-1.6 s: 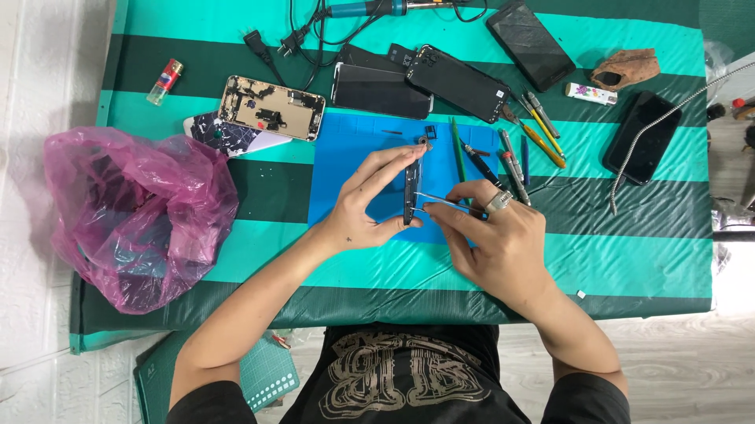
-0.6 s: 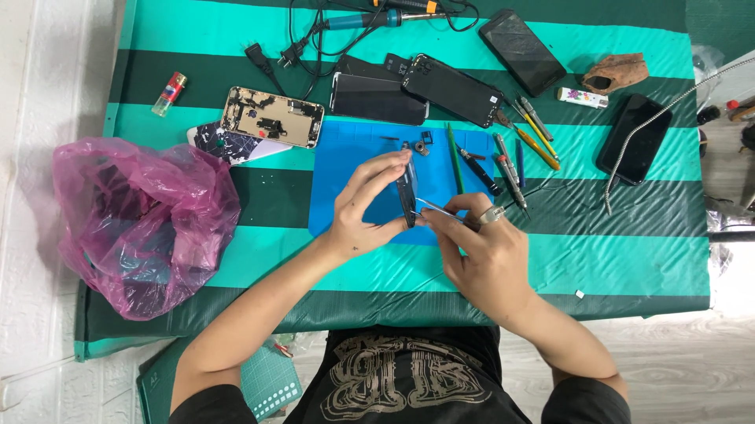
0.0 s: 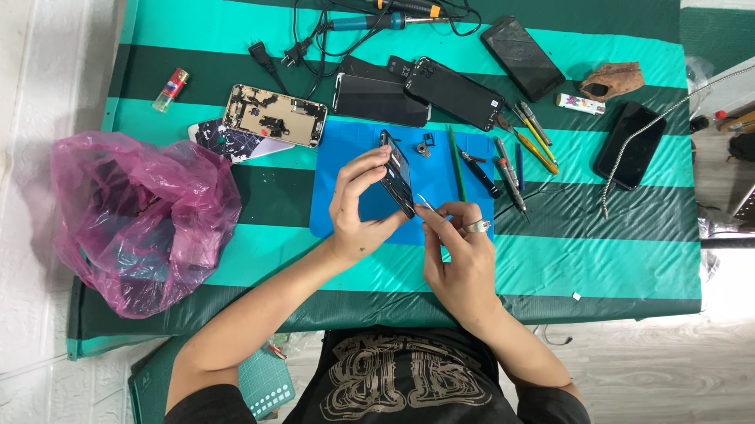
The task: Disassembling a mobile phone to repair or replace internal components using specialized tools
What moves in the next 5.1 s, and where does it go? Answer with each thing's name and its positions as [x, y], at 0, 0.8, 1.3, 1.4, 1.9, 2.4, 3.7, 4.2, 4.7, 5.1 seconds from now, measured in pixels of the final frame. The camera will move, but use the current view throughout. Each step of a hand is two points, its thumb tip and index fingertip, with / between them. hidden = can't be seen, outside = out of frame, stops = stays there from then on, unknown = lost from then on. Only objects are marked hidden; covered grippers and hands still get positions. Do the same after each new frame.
opened black smartphone: [396, 174] [399, 175] [408, 179] [411, 183] [400, 174] [405, 175] [407, 183] [386, 191] stops
silver metal tweezers: [441, 217] [448, 217] [451, 220] [453, 220] [440, 223] [453, 215] [464, 189] [443, 182] [443, 182] [440, 191]
black plastic motherboard cover: [400, 196] [397, 199] [407, 206] [405, 205] [393, 200] [398, 203] [386, 154] [393, 158] [394, 159] [398, 165]
white-labelled phone battery: [395, 160] [404, 156] [405, 156] [405, 156] [406, 155] [412, 158] [417, 194] [382, 204] stops
left hand: [421, 198]/[389, 171] [419, 202]/[388, 175] [428, 213]/[407, 179] [431, 216]/[414, 181] [419, 203]/[385, 182] [422, 209]/[387, 185] [384, 171]/[383, 127] [359, 146]/[401, 131] [363, 149]/[406, 132] [355, 159]/[408, 137]
right hand: [435, 222]/[418, 207] [434, 220]/[418, 212] [441, 222]/[424, 224] [447, 221]/[428, 225] [427, 221]/[411, 218] [433, 218]/[425, 212] [463, 194]/[443, 188] [433, 177]/[428, 171] [439, 185]/[432, 175] [441, 186]/[429, 183]

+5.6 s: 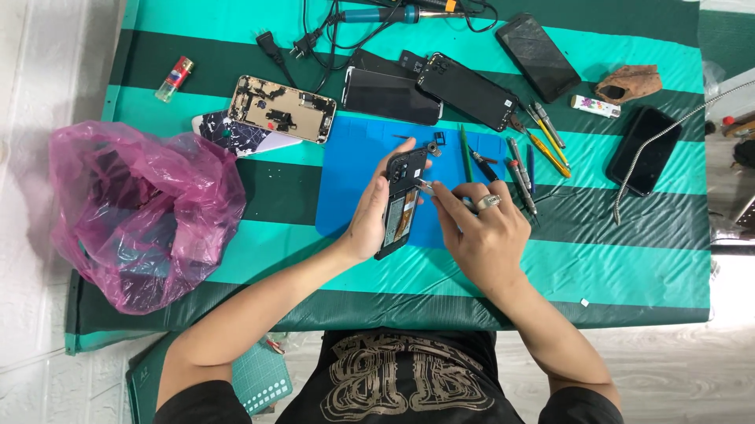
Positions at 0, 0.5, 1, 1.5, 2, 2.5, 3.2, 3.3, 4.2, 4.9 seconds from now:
opened black smartphone: [400, 204] [399, 200] [397, 196] [402, 201] [401, 202] [411, 206] [400, 213] [400, 212] [400, 216] [398, 222]
silver metal tweezers: [455, 199] [450, 197] [450, 195] [454, 203] [450, 207] [455, 209] [446, 215] [446, 214] [454, 214] hidden
black plastic motherboard cover: [406, 170] [401, 166] [400, 160] [407, 169] [407, 171] [419, 188] [399, 178] [401, 178] [416, 180] [419, 188]
white-labelled phone battery: [399, 219] [399, 214] [395, 209] [399, 216] [398, 216] [405, 221] [401, 229] [401, 229] [395, 230] [392, 235]
left hand: [381, 181]/[411, 144] [374, 178]/[405, 142] [369, 154]/[412, 138] [379, 168]/[420, 141] [380, 176]/[419, 146] [393, 203]/[435, 165] [363, 179]/[412, 152] [365, 177]/[414, 150] [397, 151]/[437, 169] [402, 162]/[443, 183]
right hand: [444, 191]/[436, 185] [442, 190]/[441, 183] [438, 187]/[442, 186] [438, 195]/[439, 195] [440, 202]/[440, 199] [441, 208]/[440, 206] [431, 207]/[432, 198] [432, 207]/[433, 197] [443, 202]/[429, 188] [449, 209]/[422, 196]

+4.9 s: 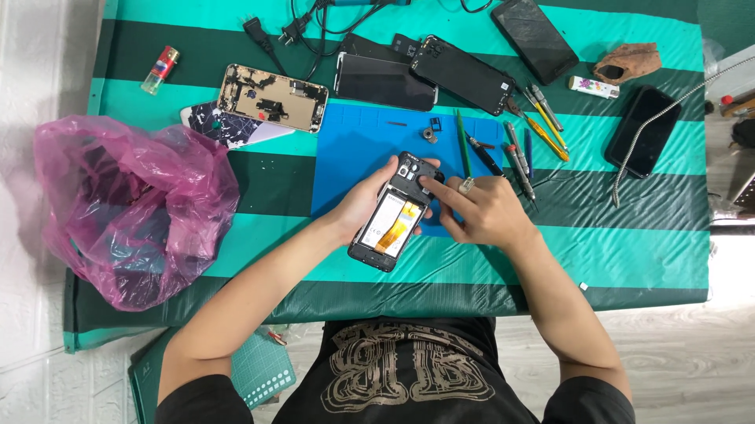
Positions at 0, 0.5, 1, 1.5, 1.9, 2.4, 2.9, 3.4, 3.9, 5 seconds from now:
opened black smartphone: [395, 212] [397, 211] [366, 172] [393, 200] [393, 202] [393, 202] [393, 202] [393, 202] [400, 200] [397, 191]
silver metal tweezers: hidden hidden [487, 170] [487, 196] [477, 208] [488, 213] [516, 133] [548, 142] [534, 160] [543, 174]
black plastic motherboard cover: [415, 177] [417, 176] [451, 150] [445, 160] [428, 182] [382, 164] [344, 151] stops
white-labelled phone battery: [389, 225] [390, 223] [367, 184] [390, 212] [387, 211] [387, 211] [387, 211] [387, 211] [397, 206] [392, 188]
left hand: [398, 150]/[440, 170] [398, 144]/[440, 173] [361, 130]/[372, 125] [417, 198]/[395, 139] [411, 200]/[428, 156] [365, 185]/[386, 139] [335, 174]/[345, 129] [337, 164]/[344, 125] [411, 225]/[414, 151] [405, 203]/[405, 194]
right hand: [447, 197]/[418, 184] [444, 201]/[418, 186] [477, 177]/[459, 162] [470, 175]/[453, 168] [453, 190]/[435, 177] [456, 183]/[436, 173] [514, 143]/[505, 111] [544, 157]/[548, 128] [533, 156]/[549, 129] [439, 195]/[436, 189]

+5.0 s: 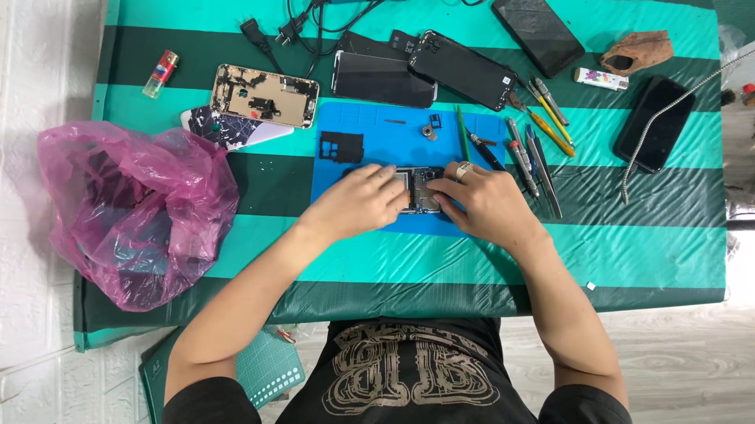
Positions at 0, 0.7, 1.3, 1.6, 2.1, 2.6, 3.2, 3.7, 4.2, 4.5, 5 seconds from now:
left hand: [402, 203]/[403, 194] [400, 202]/[402, 198] [401, 203]/[404, 197] [406, 200]/[404, 196] [411, 192]/[403, 191] [403, 194]/[404, 192] [413, 188]/[390, 201] [405, 208]/[392, 205] [400, 225]/[394, 202] [400, 225]/[395, 201] [399, 224]/[389, 194]
right hand: [436, 194]/[433, 189] [431, 199]/[431, 194] [433, 201]/[428, 194] [433, 201]/[427, 195] [434, 201]/[428, 195] [434, 200]/[427, 197] [430, 203]/[425, 201] [447, 195]/[448, 189] [487, 171]/[489, 160] [467, 175]/[474, 165] [555, 148]/[557, 142]

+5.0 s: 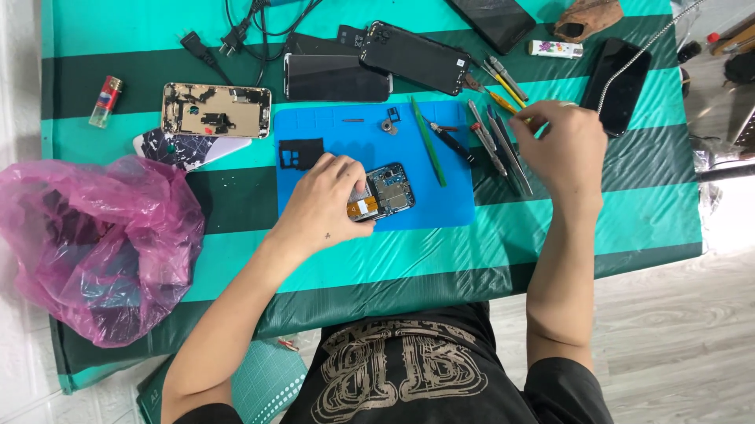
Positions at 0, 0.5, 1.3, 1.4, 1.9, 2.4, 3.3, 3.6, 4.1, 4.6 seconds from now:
silver metal tweezers: [510, 151] [515, 130] [409, 182] [409, 183] [409, 181] [477, 128] [520, 164] stops
left hand: [371, 223]/[356, 194] [371, 213]/[368, 186] [371, 212]/[369, 188] [372, 212]/[368, 188] [372, 212]/[368, 191] [354, 202]/[350, 190] [335, 220]/[327, 204] [353, 217]/[334, 200] [376, 209]/[344, 197] [374, 209]/[343, 198]
right hand: [517, 126]/[519, 119] [512, 139]/[521, 133] [414, 169]/[411, 179] [413, 169]/[410, 180] [412, 183]/[412, 180] [475, 133]/[480, 127] [504, 127]/[534, 105] [429, 162]/[421, 146] [389, 211]/[401, 199] [397, 214]/[399, 202]

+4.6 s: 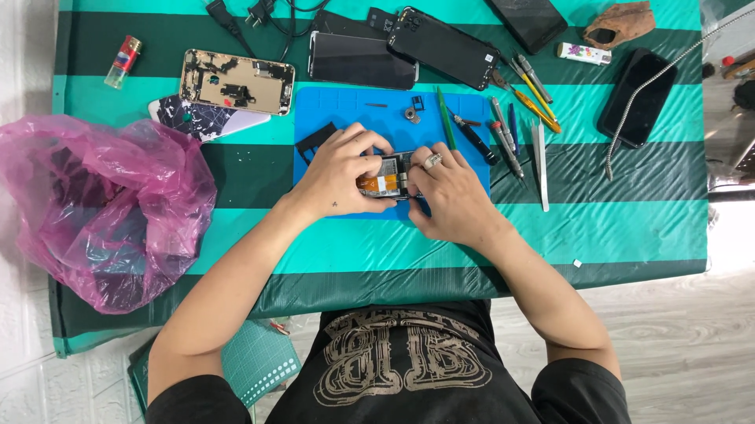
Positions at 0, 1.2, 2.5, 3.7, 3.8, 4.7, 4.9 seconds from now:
white-labelled phone battery: [379, 178] [380, 177] [384, 178] [386, 179] [386, 180] [395, 159] [382, 157]
left hand: [391, 197]/[362, 183] [393, 196]/[363, 183] [396, 197]/[366, 182] [399, 202]/[398, 161] [398, 202]/[398, 159] [413, 203]/[398, 117] [378, 189]/[383, 101]
right hand: [413, 205]/[417, 192] [417, 203]/[417, 187] [416, 159]/[409, 161] [414, 155]/[409, 156] [413, 154]/[408, 154] [410, 186]/[408, 126] [409, 178]/[403, 148]

